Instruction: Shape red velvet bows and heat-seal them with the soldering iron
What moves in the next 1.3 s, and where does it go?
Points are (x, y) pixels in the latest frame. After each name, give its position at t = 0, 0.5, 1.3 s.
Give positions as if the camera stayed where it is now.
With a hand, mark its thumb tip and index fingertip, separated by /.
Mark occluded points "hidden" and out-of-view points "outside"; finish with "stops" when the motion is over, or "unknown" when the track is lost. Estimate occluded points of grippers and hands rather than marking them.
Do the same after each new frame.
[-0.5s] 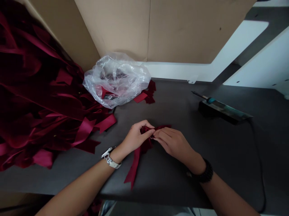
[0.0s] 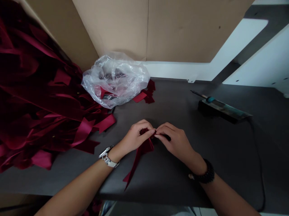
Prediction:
left hand: (155, 130)/(154, 135) (156, 137)/(158, 136) (156, 134)/(154, 132)
right hand: (157, 133)/(156, 136) (157, 134)/(158, 136) (157, 133)/(157, 127)

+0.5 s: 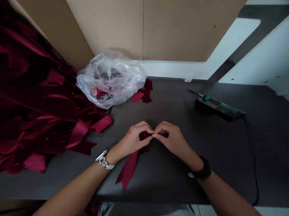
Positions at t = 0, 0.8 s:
right hand: (155, 133)/(155, 136) (154, 133)/(154, 127)

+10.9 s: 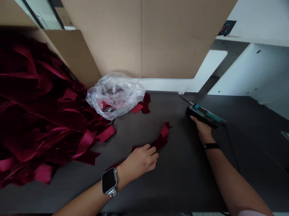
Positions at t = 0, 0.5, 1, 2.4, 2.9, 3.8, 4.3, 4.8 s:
red velvet bow: (154, 145) (156, 143) (153, 143) (153, 160) hidden hidden hidden hidden
left hand: (155, 161)/(153, 163) (157, 158)/(155, 159) (155, 154)/(155, 155) (130, 168)/(141, 173) unknown

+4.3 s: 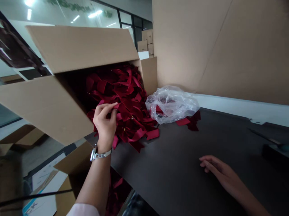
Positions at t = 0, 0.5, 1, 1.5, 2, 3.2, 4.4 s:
red velvet bow: hidden hidden (200, 119) (237, 201) (208, 171) stops
short red ribbon strip: (183, 122) (183, 122) (185, 120) (186, 119) (179, 122) (200, 161) (198, 158)
left hand: (115, 108)/(117, 103) (134, 90)/(138, 88) (184, 122)/(193, 118) (189, 124)/(192, 123) (185, 123)/(185, 126) (208, 160)/(202, 156) (203, 153)/(198, 152)
right hand: (202, 160)/(199, 161) (202, 159)/(199, 161) (209, 167)/(200, 151) (254, 211)/(226, 207) (207, 164)/(201, 155) (208, 156)/(208, 154) (209, 156)/(209, 156)

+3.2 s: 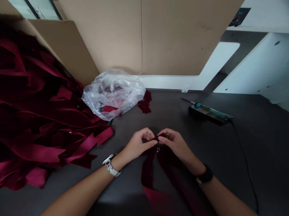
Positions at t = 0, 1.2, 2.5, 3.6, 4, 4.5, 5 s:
red velvet bow: (157, 152) (157, 152) (157, 152) (157, 153) (154, 146) (156, 145) (160, 143)
short red ribbon strip: (157, 139) (155, 137) (160, 143) (164, 136) (159, 134) (160, 132) (165, 129)
left hand: (158, 142)/(154, 139) (154, 136)/(150, 137) (155, 146)/(160, 143) (152, 154)/(155, 148) (151, 142)/(150, 144) (154, 144)/(155, 142) (157, 141)/(158, 137)
right hand: (158, 138)/(158, 135) (158, 138)/(160, 136) (160, 142)/(164, 144) (163, 138)/(164, 139) (158, 137)/(159, 139) (159, 136)/(162, 140) (163, 131)/(166, 136)

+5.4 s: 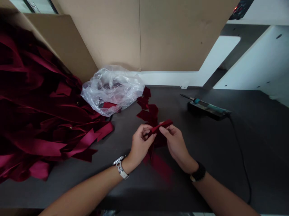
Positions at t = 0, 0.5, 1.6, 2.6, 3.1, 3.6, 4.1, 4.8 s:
left hand: (156, 134)/(152, 130) (154, 131)/(153, 133) (153, 128)/(151, 130) (155, 132)/(150, 133) (157, 134)/(155, 130) (155, 130)/(152, 127) (156, 130)/(155, 128) (155, 136)/(156, 131)
right hand: (160, 127)/(161, 129) (158, 129)/(158, 129) (159, 130)/(164, 131) (158, 133)/(165, 134) (157, 131)/(162, 133) (159, 128)/(162, 135) (160, 130)/(161, 130) (158, 136)/(158, 131)

